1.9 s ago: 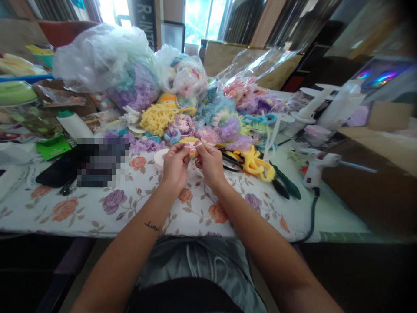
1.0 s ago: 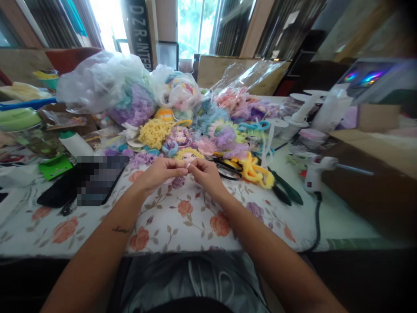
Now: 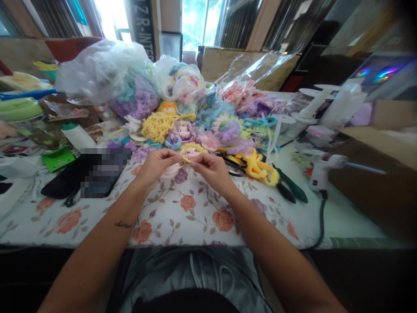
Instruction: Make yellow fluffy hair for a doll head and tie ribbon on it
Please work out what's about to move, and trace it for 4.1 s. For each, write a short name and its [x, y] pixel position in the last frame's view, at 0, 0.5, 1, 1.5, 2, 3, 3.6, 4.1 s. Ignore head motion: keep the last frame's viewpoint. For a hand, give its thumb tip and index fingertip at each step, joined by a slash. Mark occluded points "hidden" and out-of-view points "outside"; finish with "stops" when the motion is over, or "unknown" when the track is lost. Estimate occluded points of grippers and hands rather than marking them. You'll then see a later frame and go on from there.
left hand: [185, 157]/[182, 159] [185, 156]/[183, 158] [189, 158]/[188, 159] [191, 160]/[189, 162] [187, 158]/[183, 161] [189, 161]/[187, 162] [190, 165]/[188, 166] [190, 165]/[187, 167]
right hand: [190, 163]/[193, 169] [187, 169]/[186, 172] [181, 170]/[178, 165] [192, 158]/[194, 166] [184, 165]/[193, 175] [191, 162]/[194, 171] [191, 160]/[196, 164] [191, 160]/[199, 163]

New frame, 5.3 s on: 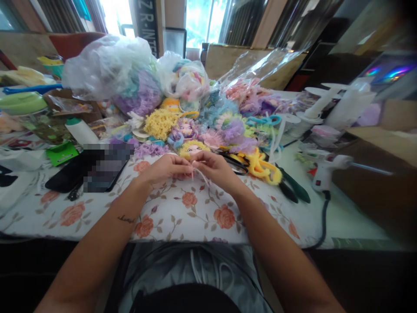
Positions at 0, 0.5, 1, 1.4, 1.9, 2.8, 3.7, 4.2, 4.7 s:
left hand: [194, 172]/[193, 173] [193, 160]/[190, 162] [192, 159]/[191, 163] [192, 162]/[189, 164] [191, 163]/[189, 166] [193, 163]/[188, 155] [195, 169]/[195, 161] [194, 165]/[192, 163] [192, 166]/[193, 170]
right hand: [193, 163]/[192, 164] [186, 169]/[187, 165] [190, 168]/[193, 170] [194, 158]/[192, 162] [192, 160]/[197, 163] [191, 162]/[193, 164] [197, 155]/[199, 161] [197, 157]/[197, 160] [196, 159]/[201, 164]

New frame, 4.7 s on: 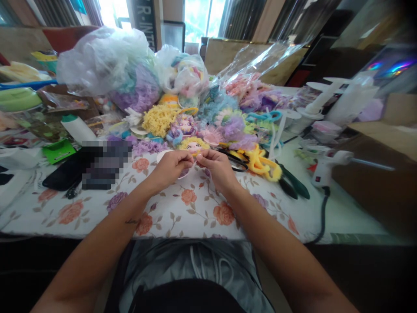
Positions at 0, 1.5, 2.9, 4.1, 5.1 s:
thin pink ribbon: [195, 162] [190, 155] stops
left hand: [191, 163]/[192, 167] [192, 154]/[188, 153] [192, 155]/[192, 151] [194, 154]/[190, 159] [193, 154]/[190, 156]
right hand: [195, 156]/[200, 161] [189, 158]/[190, 162] [193, 157]/[199, 163] [193, 160]/[199, 163] [191, 156]/[195, 162]

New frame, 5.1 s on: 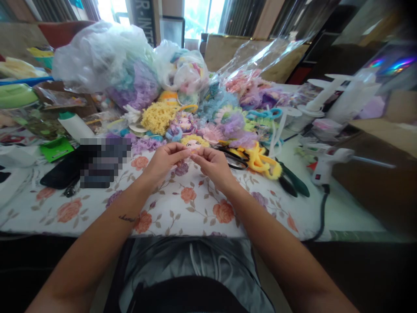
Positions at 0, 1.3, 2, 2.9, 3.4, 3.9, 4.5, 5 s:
left hand: [193, 151]/[189, 154] [196, 160]/[189, 151] [193, 152]/[189, 161] [190, 151]/[190, 156] [184, 141]/[186, 147] [193, 155]/[191, 153] [191, 151]/[189, 153] [187, 148]/[185, 150]

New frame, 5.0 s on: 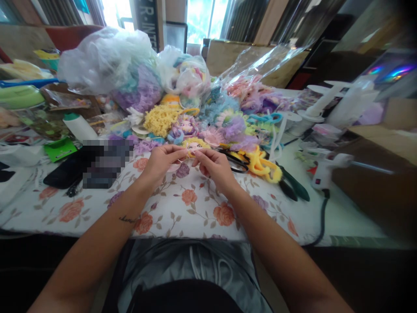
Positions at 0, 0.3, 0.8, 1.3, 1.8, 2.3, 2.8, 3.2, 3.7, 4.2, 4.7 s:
thin pink ribbon: [190, 154] [188, 154] [191, 155] [189, 155] [181, 156] [181, 157] [188, 161] [192, 162] [190, 166] [163, 150] [163, 147]
black-handled scissors: [232, 158] [232, 158] [232, 158] [232, 158] [226, 157] [257, 141] [204, 155] [209, 154] [204, 156] [203, 163] [197, 171]
left hand: [189, 151]/[187, 152] [187, 150]/[185, 152] [191, 155]/[188, 156] [189, 150]/[185, 152] [184, 152]/[180, 153] [183, 153]/[179, 156] [190, 157]/[188, 163] [192, 163]/[193, 162] [194, 166]/[192, 168] [167, 145]/[166, 147] [167, 142]/[165, 144]
right hand: [195, 153]/[192, 158] [192, 157]/[195, 165] [194, 155]/[188, 158] [206, 152]/[201, 155] [230, 161]/[234, 165] [243, 162]/[253, 167] [191, 167]/[192, 170] [196, 166]/[199, 170] [193, 170]/[195, 173] [205, 173]/[208, 186] [192, 182]/[210, 192]

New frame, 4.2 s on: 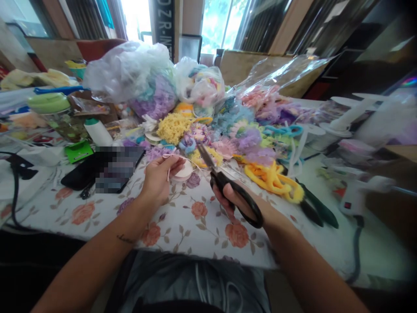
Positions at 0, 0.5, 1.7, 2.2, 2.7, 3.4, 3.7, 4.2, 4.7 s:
black-handled scissors: [218, 177] [211, 185] [210, 183] [210, 184] [210, 185] [210, 184] [210, 184] [210, 184] [226, 165]
left hand: [180, 155]/[178, 157] [181, 153]/[178, 154] [183, 153]/[179, 155] [183, 153]/[180, 155] [182, 153]/[181, 155] [184, 152]/[181, 154] [184, 152]/[182, 155] [184, 153]/[182, 155] [191, 156]/[189, 157]
right hand: [220, 189]/[222, 202] [205, 197]/[224, 209] [204, 196]/[221, 206] [202, 197]/[220, 206] [201, 200]/[222, 207] [202, 197]/[219, 205] [202, 197]/[221, 208] [202, 198]/[222, 208] [218, 171]/[219, 191]

